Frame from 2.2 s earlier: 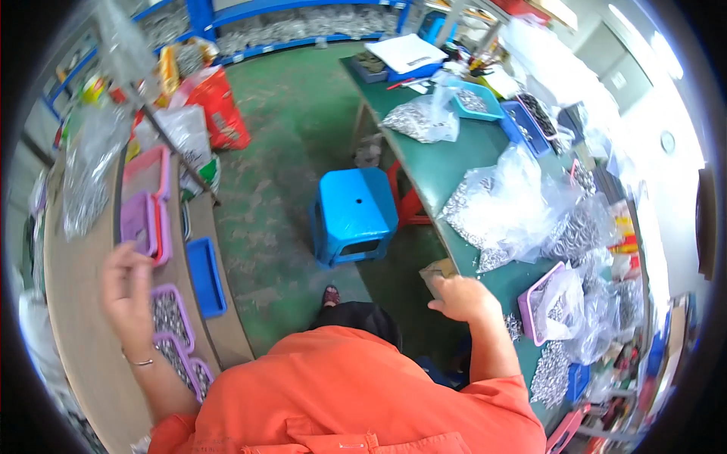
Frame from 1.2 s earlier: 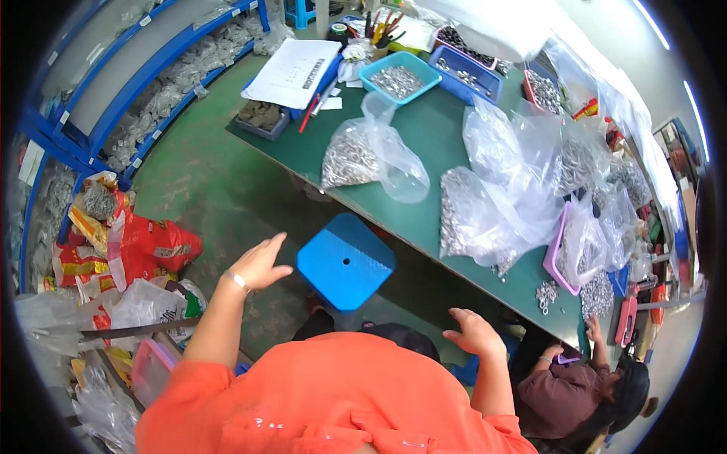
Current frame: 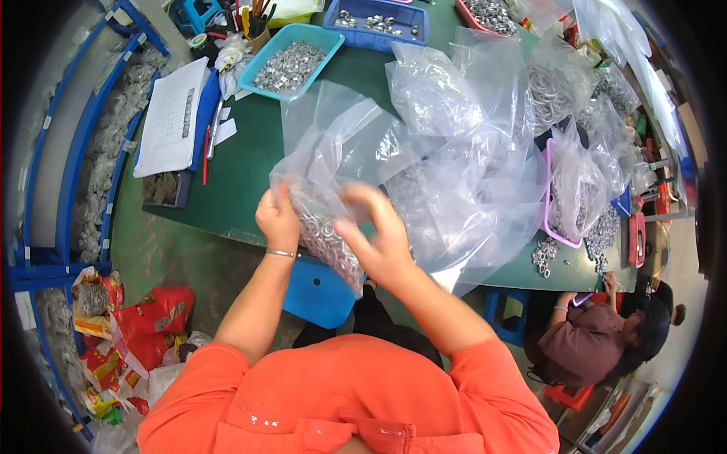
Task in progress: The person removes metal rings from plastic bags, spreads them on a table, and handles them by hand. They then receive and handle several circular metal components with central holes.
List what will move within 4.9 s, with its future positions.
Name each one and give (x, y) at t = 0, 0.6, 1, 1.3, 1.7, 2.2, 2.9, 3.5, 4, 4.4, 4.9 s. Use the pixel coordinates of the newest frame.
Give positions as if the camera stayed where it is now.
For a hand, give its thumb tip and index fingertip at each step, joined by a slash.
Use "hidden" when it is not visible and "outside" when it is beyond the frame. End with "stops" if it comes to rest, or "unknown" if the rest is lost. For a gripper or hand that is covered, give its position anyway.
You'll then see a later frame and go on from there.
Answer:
large clear plastic bag for rings: (332, 176) (335, 161) (333, 163) (336, 160) (333, 163) (334, 180) (336, 166) (343, 173) (328, 199) (323, 237) (338, 284)
crumpled clear bag with a few metal parts: (460, 221) (431, 217) (492, 101) (500, 76) (472, 93) stops
pile of silver metal rings: (327, 238) (328, 208) (329, 213) (328, 211) (324, 214) (339, 223) (349, 207) (358, 211) (354, 160) stops
left hand: (283, 183)/(286, 191) (296, 159)/(293, 167) (295, 160)/(293, 169) (294, 159)/(292, 168) (291, 161)/(288, 167) (297, 191)/(291, 192) (286, 220)/(282, 232) (268, 208)/(270, 225) (208, 231)/(223, 250) (194, 291)/(201, 306) (274, 251)/(249, 217)
right hand: (340, 222)/(349, 192) (395, 201)/(424, 186) (500, 86)/(499, 73) (499, 71)/(497, 64) (480, 165)/(480, 152) (361, 278)/(383, 237) (387, 235)/(397, 228) (432, 219)/(432, 235) (508, 239)/(503, 262) (435, 291)/(491, 216) (425, 278)/(425, 272)

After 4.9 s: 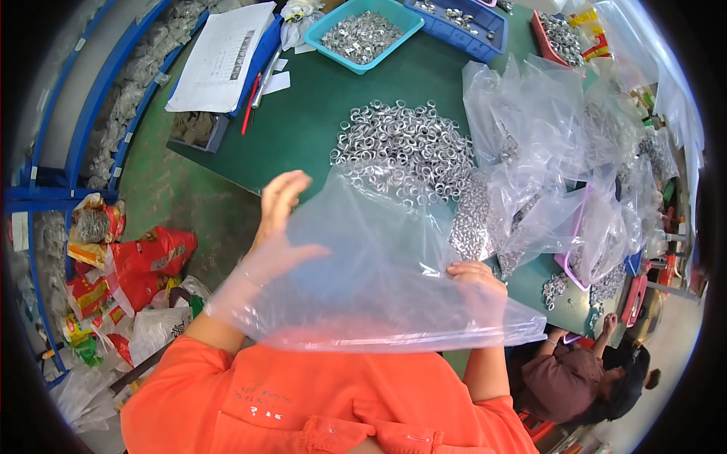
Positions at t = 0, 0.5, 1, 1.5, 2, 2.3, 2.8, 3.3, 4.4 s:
large clear plastic bag for rings: (375, 272) (423, 196) (389, 251) (351, 203) (286, 154) (293, 151) (301, 144) stops
blue plastic stool: (324, 267) (324, 267) (324, 267) (324, 267) (324, 267) (324, 267) (324, 267) (328, 282) hidden
left hand: (319, 226)/(299, 183) (328, 209)/(328, 217) (321, 249)/(320, 232) (254, 177)/(292, 174) (315, 162)/(294, 137) (313, 169)/(296, 143) (316, 167)/(298, 141) (306, 173)/(292, 148) (303, 171)/(292, 146)
right hand: (457, 285)/(459, 280) (485, 259)/(477, 259) (437, 287)/(440, 270) (415, 238)/(411, 225) (391, 285)/(386, 275) (389, 227)/(392, 214) (385, 227)/(389, 216) (396, 269)/(397, 257) (465, 166)/(471, 151)

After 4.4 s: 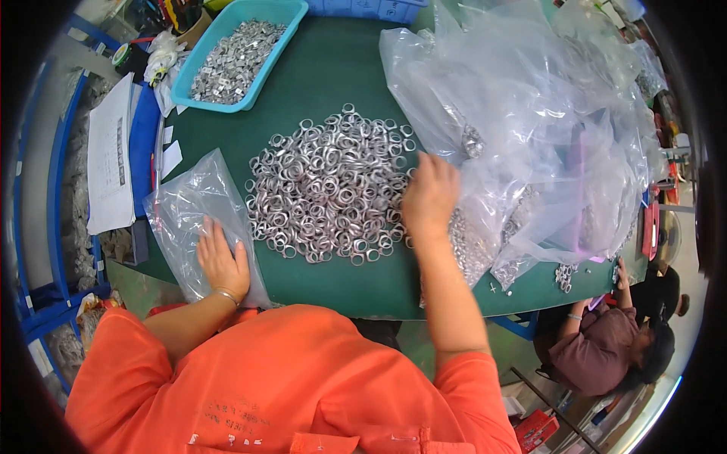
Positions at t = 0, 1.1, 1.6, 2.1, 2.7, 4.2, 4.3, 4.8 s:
large clear plastic bag for rings: (204, 227) (211, 272) (188, 269) (237, 293) (337, 306) (369, 91) (370, 86) (380, 56)
left hand: (236, 245)/(214, 222) (228, 292)/(216, 269) (185, 281)/(122, 250) (170, 261)/(176, 242) (256, 176)/(263, 174) (322, 131)/(303, 111) (322, 120)/(305, 106) (323, 96)/(329, 89)
right hand: (421, 176)/(423, 154) (225, 250)/(230, 242) (205, 288)/(205, 278) (310, 358)/(383, 417) (372, 385)/(368, 367) (388, 164)/(388, 145) (374, 148)/(383, 124) (401, 88)/(387, 61)

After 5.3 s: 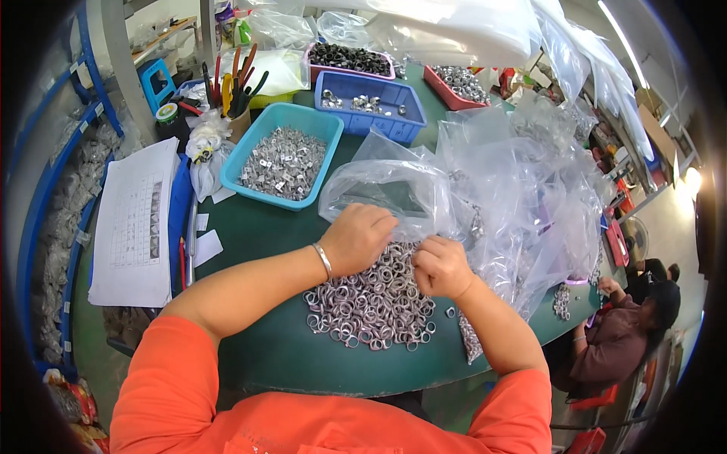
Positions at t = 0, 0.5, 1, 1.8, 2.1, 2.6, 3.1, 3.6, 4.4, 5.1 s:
large clear plastic bag for rings: (386, 191) (381, 176) (387, 149) (391, 184) (391, 187) (386, 221) stops
pile of silver metal rings: (370, 295) (370, 295) (370, 295) (370, 295) (370, 295) (371, 280) (367, 293) (357, 291) stops
handful of silver metal rings: hidden hidden hidden hidden hidden hidden hidden hidden (414, 371) (369, 384)
left hand: (387, 239)/(395, 224) (381, 213)/(374, 211) (374, 161)/(366, 172) (389, 212)/(391, 198) (381, 198)/(386, 182) (382, 288)/(386, 255) (350, 304)/(353, 284) (330, 316)/(341, 307) (385, 354)/(398, 367) (376, 372)/(383, 379)
right hand: (423, 263)/(423, 259) (439, 214)/(442, 191) (461, 205)/(469, 183) (416, 198)/(404, 189) (419, 203)/(409, 176) (399, 297)/(414, 267) (453, 306)/(456, 299) (426, 347)/(421, 339) (416, 371)/(427, 373) (422, 339)/(424, 335)

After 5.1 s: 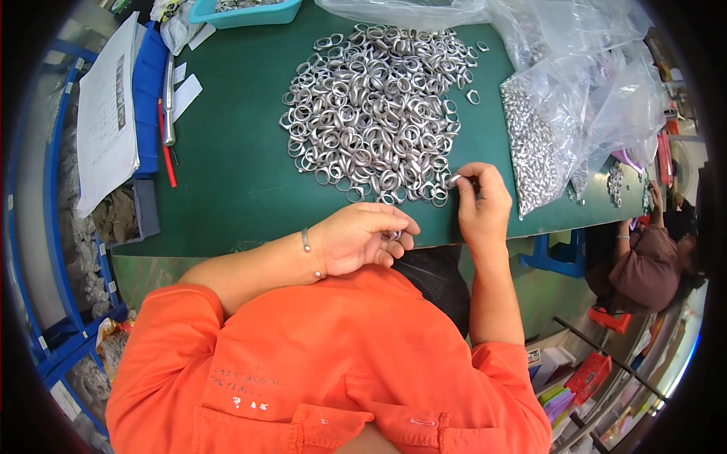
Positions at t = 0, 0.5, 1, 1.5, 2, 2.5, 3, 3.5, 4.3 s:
handful of silver metal rings: (393, 235) (393, 232) (411, 233) (396, 236) (399, 230) (396, 233) stops
left hand: (401, 218)/(412, 229) (402, 215)/(413, 226) (414, 215)/(428, 232) (406, 216)/(416, 230) (406, 203)/(420, 223) (405, 212)/(414, 228) (405, 207)/(411, 226) (408, 206)/(419, 228) (403, 210)/(412, 227)
right hand: (463, 178)/(466, 172) (465, 167)/(462, 158) (444, 215)/(439, 203) (458, 176)/(457, 167) (446, 198)/(439, 184) (439, 193)/(440, 186) (441, 209)/(443, 200) (446, 223)/(442, 214) (441, 174)/(440, 161)

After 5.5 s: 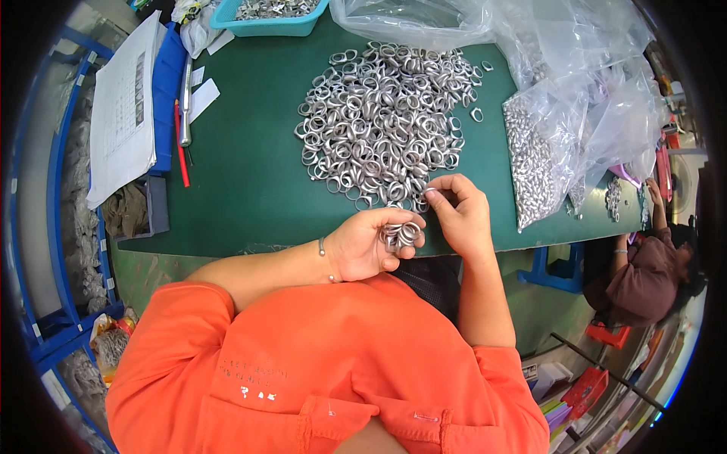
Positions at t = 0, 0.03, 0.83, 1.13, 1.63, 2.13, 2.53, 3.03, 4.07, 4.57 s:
large clear plastic bag for rings: (411, 20) (411, 20) (411, 20) (411, 20) (411, 20) (411, 20) (411, 20) (411, 20) (413, 13) (428, 23)
handful of silver metal rings: (400, 235) (400, 234) (388, 244) (386, 244) (391, 238) (389, 239) (388, 240) (419, 139) (447, 22) (447, 22)
left hand: (404, 214)/(421, 225) (404, 214)/(420, 224) (402, 214)/(415, 229) (403, 218)/(412, 232) (402, 209)/(419, 228) (398, 207)/(417, 228) (401, 212)/(417, 230) (415, 111)/(435, 123) (374, 32)/(376, 26) (442, 207)/(445, 206)
right hand: (431, 192)/(433, 189) (433, 191)/(434, 188) (437, 191)/(442, 186) (441, 192)/(443, 181) (434, 223)/(433, 216) (430, 216)/(440, 202) (431, 195)/(437, 191) (439, 177)/(447, 147) (484, 212)/(483, 195) (487, 189)/(487, 186)

